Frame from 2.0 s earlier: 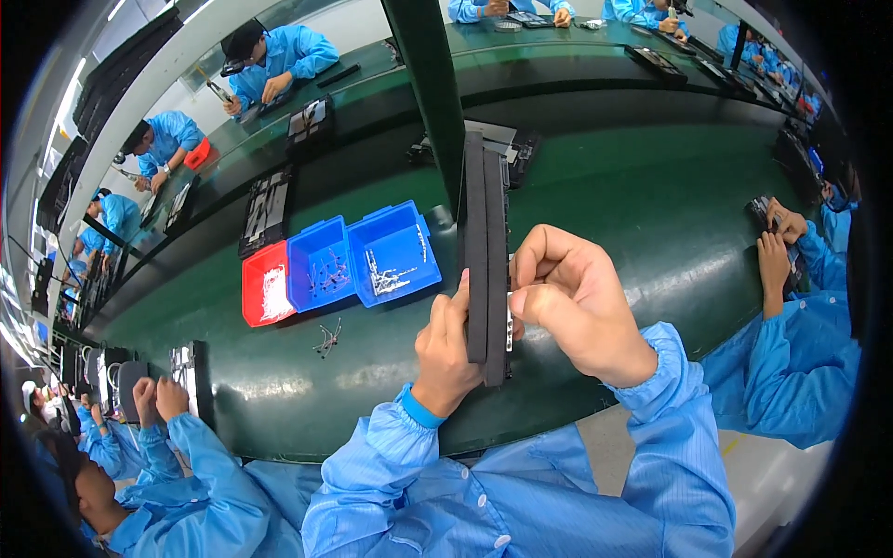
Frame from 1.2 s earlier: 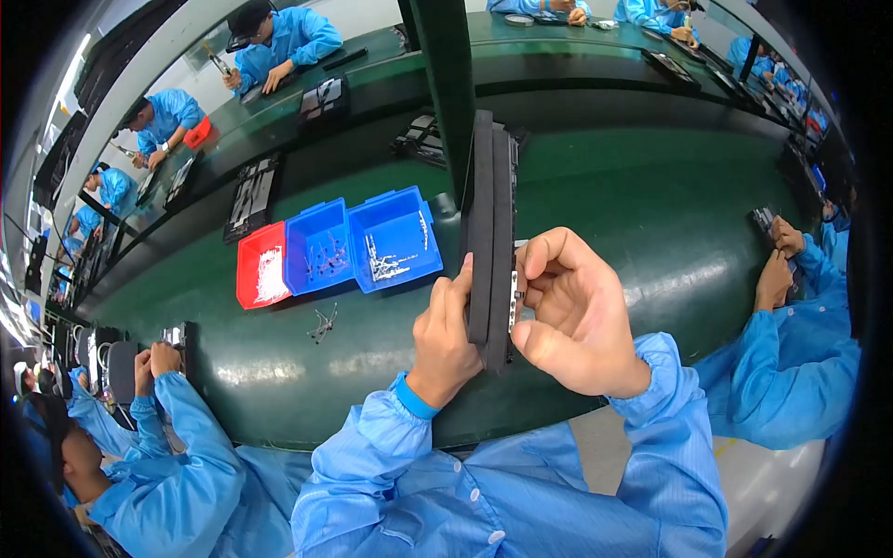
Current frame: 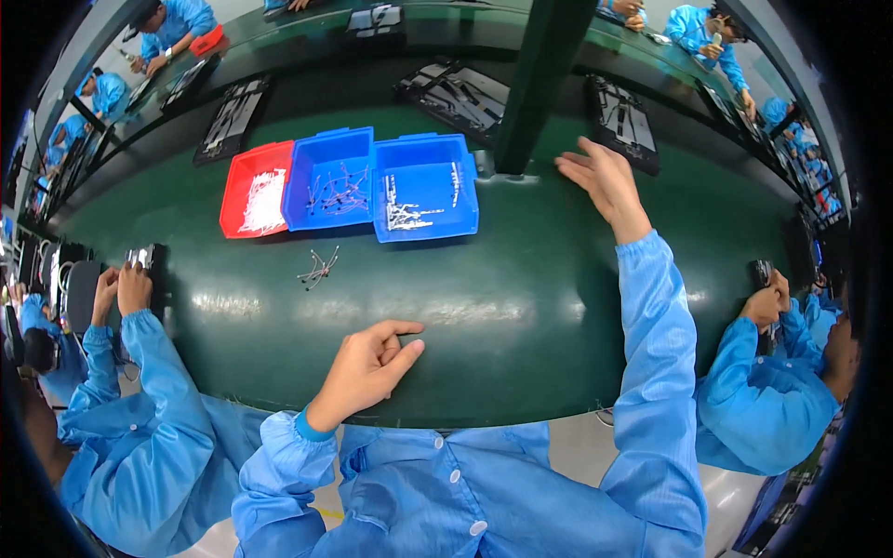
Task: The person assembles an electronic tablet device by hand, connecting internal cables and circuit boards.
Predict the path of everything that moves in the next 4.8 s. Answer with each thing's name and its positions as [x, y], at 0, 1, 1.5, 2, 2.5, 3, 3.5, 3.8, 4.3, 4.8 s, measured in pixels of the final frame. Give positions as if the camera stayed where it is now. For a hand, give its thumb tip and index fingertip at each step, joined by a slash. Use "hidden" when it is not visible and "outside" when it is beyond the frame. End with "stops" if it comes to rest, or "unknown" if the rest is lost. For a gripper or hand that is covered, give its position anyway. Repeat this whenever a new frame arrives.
open black tablet assembly: [460, 98] [650, 124] [570, 326] [534, 331] [495, 366] stops
tiny wired microphone: hidden [309, 278] [302, 276] [338, 293] [386, 314] [446, 339] [447, 330] [443, 323] stops
left hand: [419, 348]/[419, 332] [303, 287]/[293, 272] [293, 282]/[290, 284] [299, 283]/[306, 285] [464, 341]/[460, 337] [440, 336]/[437, 331] [427, 333]/[430, 316] [430, 321]/[429, 319] [432, 324]/[428, 324] [430, 327]/[428, 326]
right hand: [589, 136]/[578, 141] [706, 161]/[696, 151] [638, 386]/[615, 396] [598, 275]/[603, 252] [522, 296]/[537, 271] [461, 358]/[459, 331] [461, 339]/[464, 332] [456, 335]/[458, 328] [456, 341]/[466, 334] [456, 336]/[456, 327]

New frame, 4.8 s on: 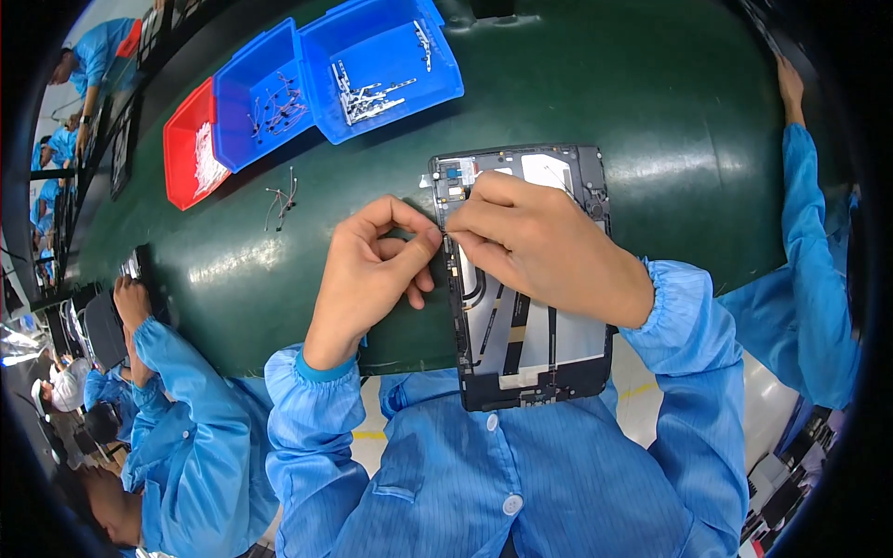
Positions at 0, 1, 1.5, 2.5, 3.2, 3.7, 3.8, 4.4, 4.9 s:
thin white button flex strip: hidden hidden hidden hidden hidden hidden hidden [408, 266] [566, 191]
left hand: [435, 237]/[432, 237] [437, 235]/[428, 238] [439, 234]/[428, 235] [451, 218]/[441, 211] [363, 190]/[377, 194] [385, 206]/[387, 202] [378, 211]/[382, 205] [392, 245]/[406, 255] [203, 166]/[197, 157]
right hand: [471, 245]/[467, 234] [475, 248]/[472, 237] [483, 244]/[486, 233] [401, 87]/[404, 82] [401, 220]/[403, 200] [428, 216]/[433, 206] [426, 222]/[431, 210] [443, 270]/[429, 261] [574, 187]/[570, 184]

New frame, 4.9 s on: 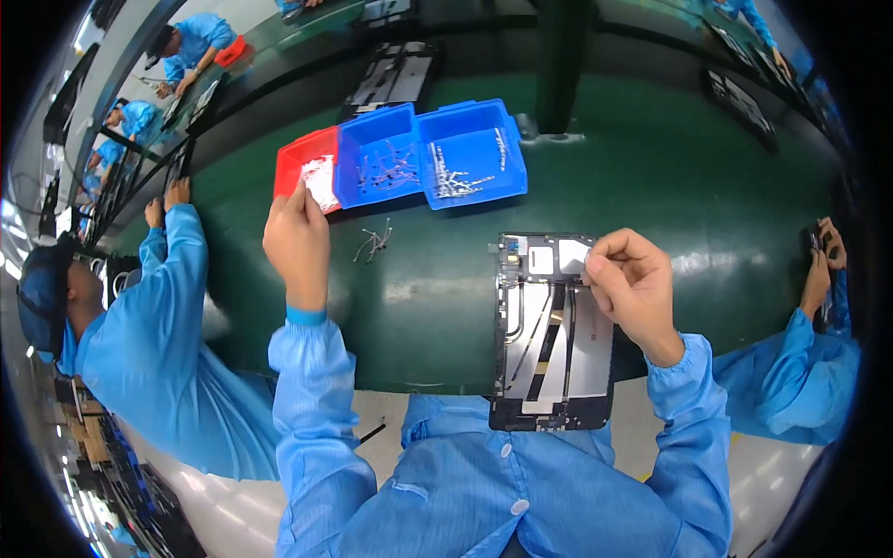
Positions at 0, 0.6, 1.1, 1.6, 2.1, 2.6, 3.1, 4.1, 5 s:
open black tablet assembly: [554, 332] [559, 334] [571, 181] [558, 177] [565, 186] [566, 188] [567, 186] [574, 183] [661, 151]
thin white button flex strip: [586, 265] [598, 296] [653, 227] [626, 234] [631, 248] [633, 249] [632, 249] [632, 237] hidden
left hand: [313, 195]/[308, 186] [552, 332]/[554, 324] [565, 239]/[566, 216] [565, 251]/[564, 208] [563, 255]/[563, 209] [565, 253]/[565, 209] [575, 249]/[565, 205] [570, 250]/[558, 187] [606, 254]/[571, 234]
right hand: [591, 262]/[589, 261] [608, 294]/[609, 294] [665, 222]/[661, 220] [634, 232]/[635, 235] [637, 249]/[643, 253] [640, 250]/[644, 256] [647, 223]/[639, 220] [632, 271]/[640, 201] [719, 208]/[699, 202]

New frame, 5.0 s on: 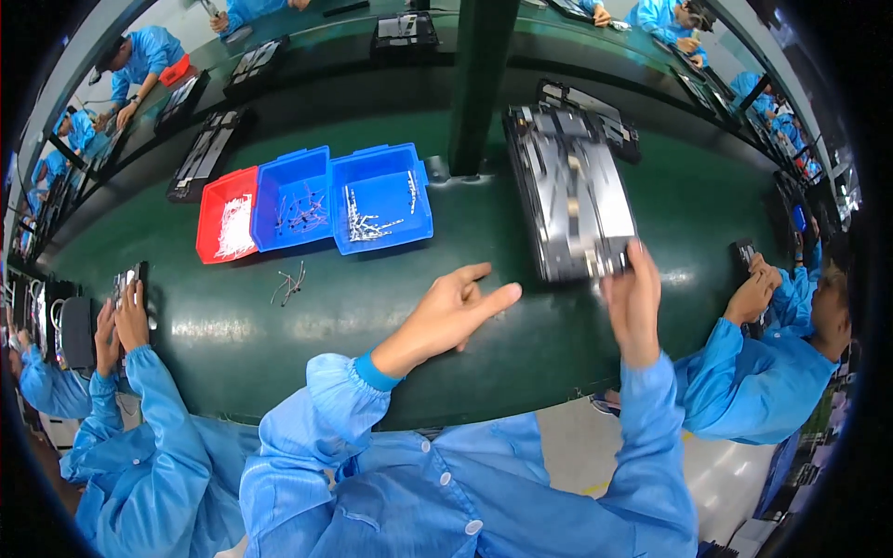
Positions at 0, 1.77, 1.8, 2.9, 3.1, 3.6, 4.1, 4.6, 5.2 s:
open black tablet assembly: [569, 193] [286, 119] stops
open black tablet assembly: [593, 114] [589, 162] [598, 172] [506, 343] [470, 373] stops
tiny wired microphone: hidden [298, 291] [300, 289] hidden hidden [413, 360] [416, 336] stops
left hand: [516, 292]/[485, 273] [296, 301]/[292, 291] [297, 298]/[294, 289] [469, 334]/[470, 330] [445, 364]/[446, 359] [405, 359]/[400, 350] [397, 343]/[396, 322] [406, 339]/[402, 338] [406, 340]/[401, 341]
right hand: [635, 239]/[616, 234] [636, 177]/[632, 199] [644, 193]/[638, 214] [520, 260]/[530, 241] [499, 291]/[513, 271] [426, 372]/[423, 357] [430, 348]/[433, 339] stops

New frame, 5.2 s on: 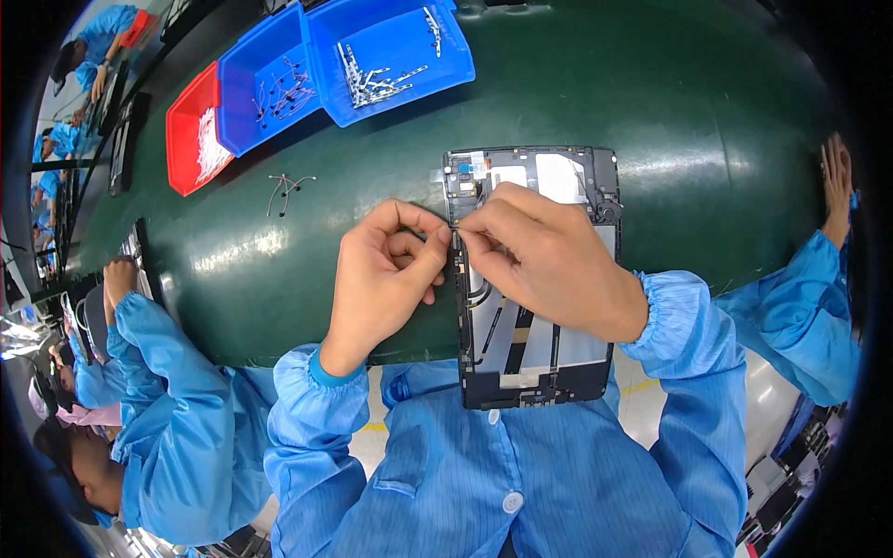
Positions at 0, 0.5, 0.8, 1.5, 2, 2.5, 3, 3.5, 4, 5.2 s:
open black tablet assembly: [534, 278] [534, 278] [534, 278] [534, 278] [534, 278] [534, 278] [534, 278] [534, 278] [534, 278] [524, 23]
thin white button flex strip: hidden hidden hidden hidden hidden hidden [414, 171] [422, 204] [592, 170] [725, 130]
left hand: [447, 233]/[440, 233] [442, 235]/[436, 234] [441, 242]/[435, 234] [467, 227]/[456, 217] [460, 209]/[451, 203] [429, 183]/[426, 182] [392, 170]/[397, 162] [392, 189]/[411, 204] [170, 155]/[172, 150] [549, 138]/[550, 103]
right hand: [480, 245]/[478, 233] [484, 250]/[484, 238] [483, 251]/[484, 240] [482, 103]/[493, 100] [437, 61]/[440, 54] [426, 56]/[426, 49] [443, 179]/[453, 166] [439, 219]/[446, 208] [600, 175]/[601, 177] [743, 119]/[734, 120]

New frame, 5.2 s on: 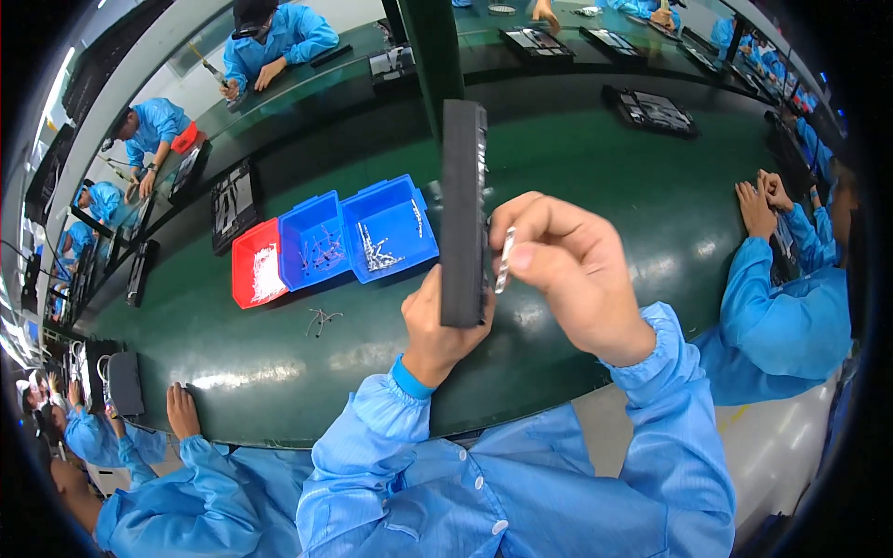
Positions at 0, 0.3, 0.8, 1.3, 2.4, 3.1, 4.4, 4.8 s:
open black tablet assembly: [465, 213] [461, 221] [465, 227] [471, 232] [474, 229] [477, 227] [494, 138] [452, 132]
thin white button flex strip: [505, 259] [486, 260] [487, 272] [493, 281] [496, 275] [495, 274] hidden hidden
left hand: [483, 284]/[476, 264] [482, 286]/[475, 263] [482, 293]/[470, 258] [484, 294]/[470, 255] [487, 290]/[464, 245] [493, 294]/[462, 242] [494, 310]/[489, 296] [488, 317]/[488, 304]
right hand: [513, 251]/[511, 253] [489, 259]/[492, 259] [494, 271]/[499, 271] [501, 277]/[504, 281] [501, 274]/[498, 228] [501, 303]/[498, 237] [553, 119]/[551, 123] [545, 131]/[556, 107]

